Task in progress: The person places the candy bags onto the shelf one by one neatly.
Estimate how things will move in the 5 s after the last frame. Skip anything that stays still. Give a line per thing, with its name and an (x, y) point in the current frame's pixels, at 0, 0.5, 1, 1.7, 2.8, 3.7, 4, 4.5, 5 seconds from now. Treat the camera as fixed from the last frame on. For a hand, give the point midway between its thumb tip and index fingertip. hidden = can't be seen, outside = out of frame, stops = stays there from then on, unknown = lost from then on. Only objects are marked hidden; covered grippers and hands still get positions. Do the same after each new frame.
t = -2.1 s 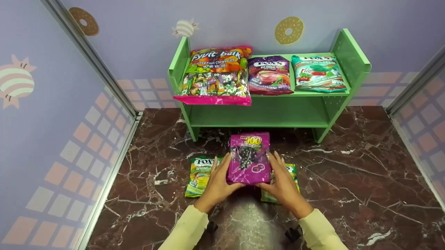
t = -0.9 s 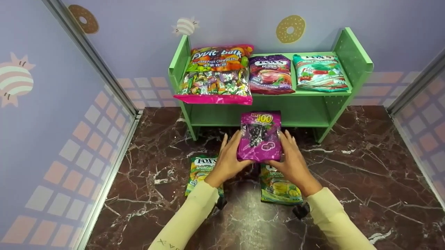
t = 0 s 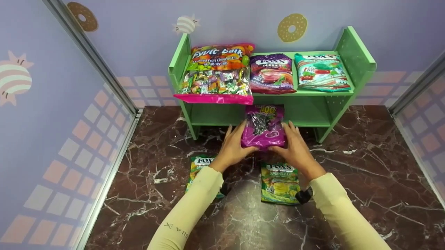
purple candy bag: (264, 127) (264, 123) (265, 119) (264, 115) (263, 111) stops
left hand: (249, 130) (249, 124) (250, 122) (249, 118) (248, 114) (245, 120) (245, 127) (249, 144) (255, 159)
right hand: (274, 132) (275, 126) (275, 122) (277, 119) (274, 116) (280, 124) (283, 131) (288, 146) (288, 163)

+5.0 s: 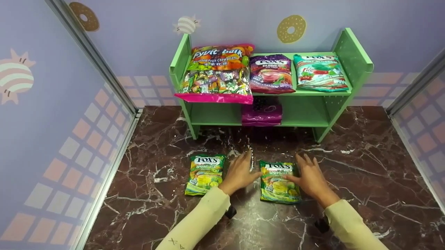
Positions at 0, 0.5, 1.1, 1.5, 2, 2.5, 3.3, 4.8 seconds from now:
green Fox's candy bag: (279, 182) (279, 182) (279, 182) (279, 182) (279, 181) (282, 179) (289, 164) (304, 140)
left hand: (254, 158) (259, 172) (261, 181) (262, 182) (266, 181) (268, 178) (274, 163) (289, 138)
right hand: (287, 162) (288, 176) (289, 184) (288, 185) (287, 184) (290, 182) (297, 168) (313, 143)

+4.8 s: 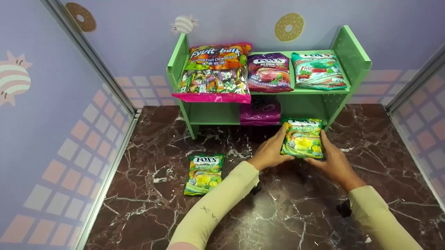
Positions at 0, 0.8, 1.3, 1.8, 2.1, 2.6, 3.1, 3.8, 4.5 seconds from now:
green Fox's candy bag: (303, 138) (304, 128) (304, 120) (303, 115) (301, 112) (301, 109) stops
left hand: (288, 137) (290, 128) (290, 122) (287, 132) (276, 148) (229, 165) (207, 177) (192, 182) (194, 180)
right hand: (311, 142) (312, 129) (313, 122) (312, 117) (310, 115) (310, 112) (308, 110) (304, 128) (264, 152)

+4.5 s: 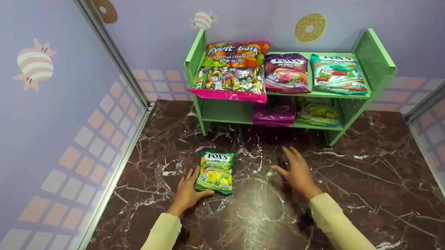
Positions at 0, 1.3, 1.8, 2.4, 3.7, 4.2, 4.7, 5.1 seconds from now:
green Fox's candy bag: (216, 172) (235, 169) (235, 168) (233, 164) (228, 144) (231, 135) (230, 129) (229, 125)
left hand: (203, 176) (223, 175) (224, 174) (223, 170) (216, 151) (220, 141) (220, 132) (219, 128)
right hand: (275, 154) (245, 172) (244, 170) (242, 166) (238, 147) (241, 138) (239, 131) (237, 125)

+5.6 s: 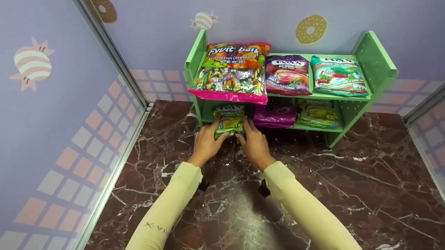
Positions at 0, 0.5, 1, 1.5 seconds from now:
green Fox's candy bag: (229, 120) (231, 115) (234, 112) (232, 109)
left hand: (222, 121) (223, 118) (225, 113) (223, 108)
right hand: (237, 122) (235, 128) (241, 141) (251, 146)

